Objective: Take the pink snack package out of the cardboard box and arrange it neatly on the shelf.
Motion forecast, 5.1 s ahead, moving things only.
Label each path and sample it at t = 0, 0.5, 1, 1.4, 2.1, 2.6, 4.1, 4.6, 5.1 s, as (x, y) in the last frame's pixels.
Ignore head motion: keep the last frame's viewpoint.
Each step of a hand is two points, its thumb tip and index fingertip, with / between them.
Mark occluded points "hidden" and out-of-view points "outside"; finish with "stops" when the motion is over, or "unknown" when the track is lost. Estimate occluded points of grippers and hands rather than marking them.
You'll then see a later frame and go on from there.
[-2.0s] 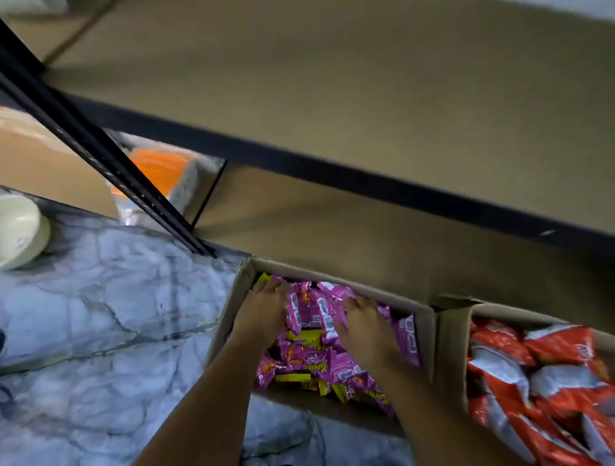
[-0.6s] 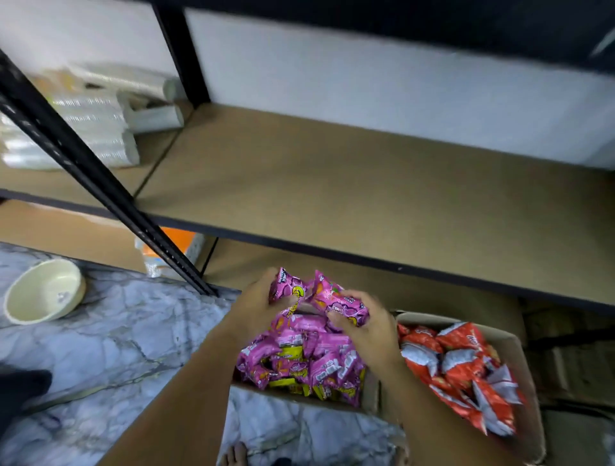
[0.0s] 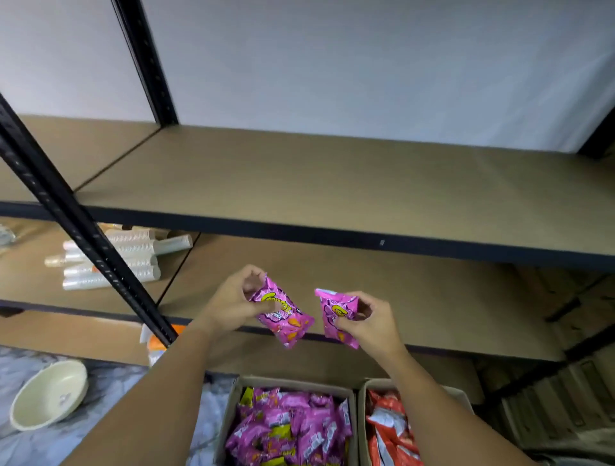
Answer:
pink snack packet: (281, 310) (296, 249) (242, 173) (195, 164) (201, 140) (201, 124) (194, 124) stops
pink snack packet: (338, 315) (366, 237) (313, 163) (258, 168) (242, 150) (236, 129) stops
left hand: (276, 311)/(266, 288) (288, 248)/(267, 232) (229, 168)/(230, 155) (184, 158)/(192, 149) (192, 142)/(199, 125) (186, 127)/(196, 113) (231, 217)/(233, 211) (279, 366)/(281, 357) (291, 411)/(296, 390)
right hand: (336, 326)/(338, 307) (369, 243)/(366, 214) (314, 158)/(306, 128) (259, 161)/(250, 143) (238, 160)/(239, 140) (233, 131)/(232, 113) (268, 211)/(272, 207) (301, 360)/(303, 353) (317, 464)/(311, 439)

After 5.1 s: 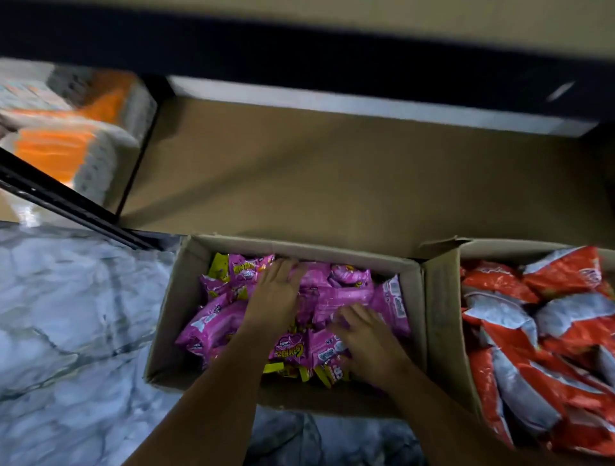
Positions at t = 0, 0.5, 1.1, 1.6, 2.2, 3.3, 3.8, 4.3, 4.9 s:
pink snack packet: (329, 346) (326, 340) (465, 202) hidden hidden hidden hidden hidden hidden
left hand: (295, 294)/(303, 260) (291, 289)/(300, 262) (275, 5)/(249, 111) unknown
right hand: (348, 380)/(335, 338) (358, 357)/(337, 328) (514, 233)/(469, 185) unknown

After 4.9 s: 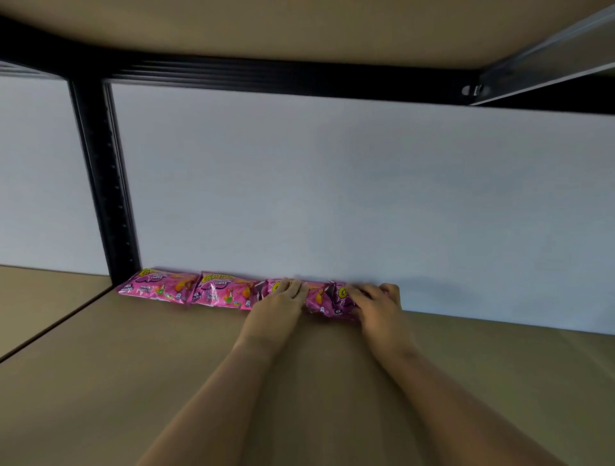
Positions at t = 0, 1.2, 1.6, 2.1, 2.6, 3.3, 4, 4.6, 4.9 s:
pink snack packet: (350, 300) (362, 302) stops
left hand: (293, 301)/(307, 274) (298, 328)/(302, 290) outside/(286, 465) outside outside outside outside outside outside
right hand: (361, 311)/(347, 287) (372, 352)/(359, 315) outside outside outside outside outside unknown

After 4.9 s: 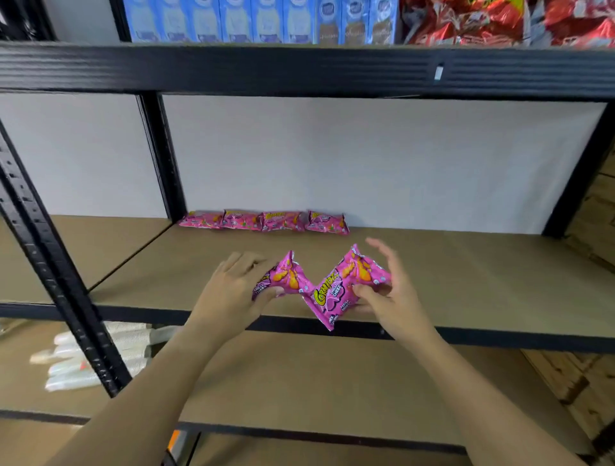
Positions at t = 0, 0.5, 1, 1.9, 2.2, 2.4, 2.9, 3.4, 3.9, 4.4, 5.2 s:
pink snack packet: (283, 279) (283, 275) (276, 265) (195, 235) (200, 226) (203, 222) (201, 222) stops
pink snack packet: (344, 285) (341, 290) (339, 276) (247, 240) (240, 229) (238, 222) stops
left hand: (279, 288)/(274, 263) (278, 287)/(275, 263) (270, 276)/(268, 250) (193, 241)/(197, 220) (196, 231)/(197, 215) (200, 228)/(203, 213) (201, 232)/(200, 207) (201, 238)/(203, 216) (211, 229)/(211, 215) (256, 308)/(254, 304) outside
right hand: (357, 288)/(363, 246) (344, 285)/(364, 269) (349, 279)/(365, 264) (250, 242)/(252, 228) (243, 231)/(245, 218) (241, 225)/(243, 213) (235, 233)/(237, 212) (238, 237)/(233, 217) (251, 252)/(248, 233) (284, 317)/(290, 311) outside

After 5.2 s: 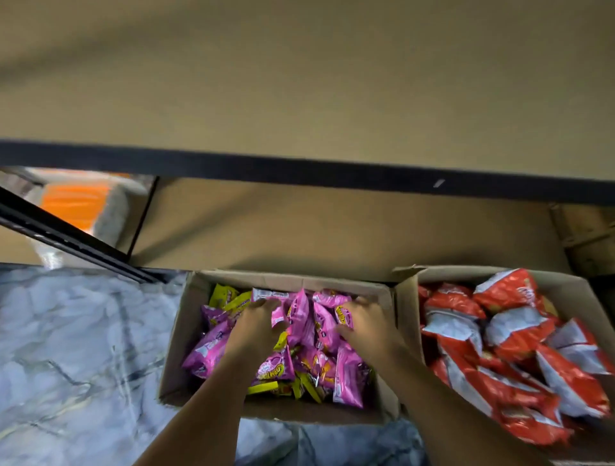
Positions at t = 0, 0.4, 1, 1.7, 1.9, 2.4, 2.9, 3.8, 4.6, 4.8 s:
pink snack packet: (298, 317) (299, 319) (303, 296) hidden hidden hidden hidden hidden hidden hidden
pink snack packet: (328, 327) (321, 322) (346, 301) hidden hidden hidden hidden hidden hidden hidden
left hand: (285, 321)/(281, 300) (286, 323)/(304, 322) (309, 308)/(303, 276) unknown
right hand: (332, 321)/(342, 308) (316, 335)/(329, 310) (368, 323)/(354, 293) unknown

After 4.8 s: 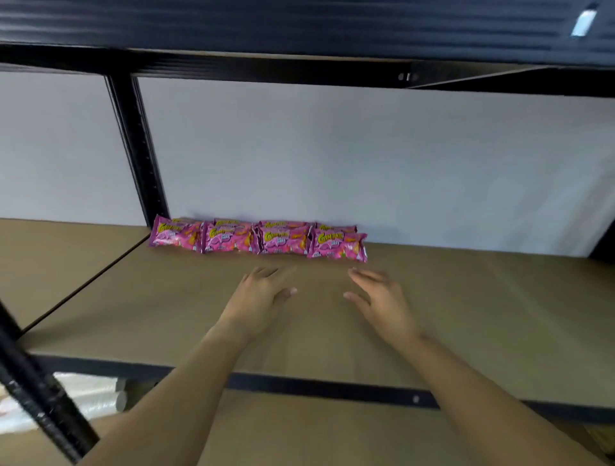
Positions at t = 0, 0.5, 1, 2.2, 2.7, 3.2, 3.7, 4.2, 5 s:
pink snack packet: hidden hidden outside outside outside outside (270, 387) (262, 336) (273, 269)
pink snack packet: hidden hidden outside outside outside outside (329, 410) (343, 333) (348, 274)
left hand: (293, 290)/(292, 268) outside/(284, 451) outside outside outside outside (274, 360)/(296, 329) (266, 339)/(271, 278) (272, 272)/(263, 254)
right hand: (347, 296)/(351, 274) outside/(337, 465) outside outside outside outside (328, 387)/(334, 356) (346, 333)/(357, 297) (359, 280)/(369, 268)

